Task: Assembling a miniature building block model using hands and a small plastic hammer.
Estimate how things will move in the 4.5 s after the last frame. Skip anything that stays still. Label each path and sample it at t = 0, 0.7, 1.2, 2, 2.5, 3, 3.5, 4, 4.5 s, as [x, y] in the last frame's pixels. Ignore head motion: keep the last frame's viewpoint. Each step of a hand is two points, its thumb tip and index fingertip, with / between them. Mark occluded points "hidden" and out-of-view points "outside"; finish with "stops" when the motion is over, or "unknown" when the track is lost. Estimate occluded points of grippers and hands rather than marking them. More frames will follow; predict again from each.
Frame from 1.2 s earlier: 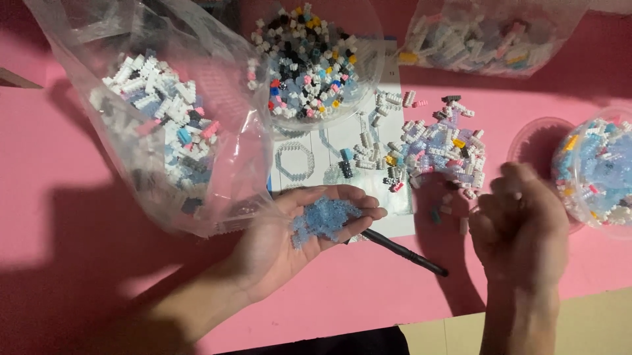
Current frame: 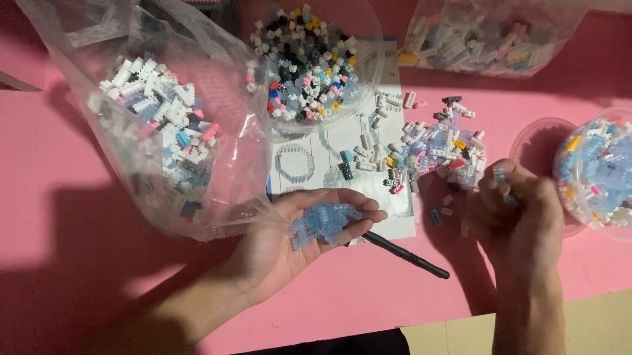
handful of translucent blue blocks: [324, 224] [307, 225] [443, 194] outside [617, 164] stops
small translucent blue block piece: [501, 176] [380, 206] [549, 198] outside outside outside [490, 229] [486, 247] [487, 239]
left hand: [327, 194]/[363, 203] [327, 181]/[313, 218] [429, 186]/[383, 220] outside outside outside/[628, 68] [492, 232]/[467, 235] [448, 220]/[429, 231] [488, 255]/[480, 233]
right hand: [503, 180]/[495, 191] [397, 211]/[393, 219] [559, 202]/[552, 221] outside outside outside [493, 236]/[478, 235] [495, 254]/[477, 261] [518, 228]/[513, 232]

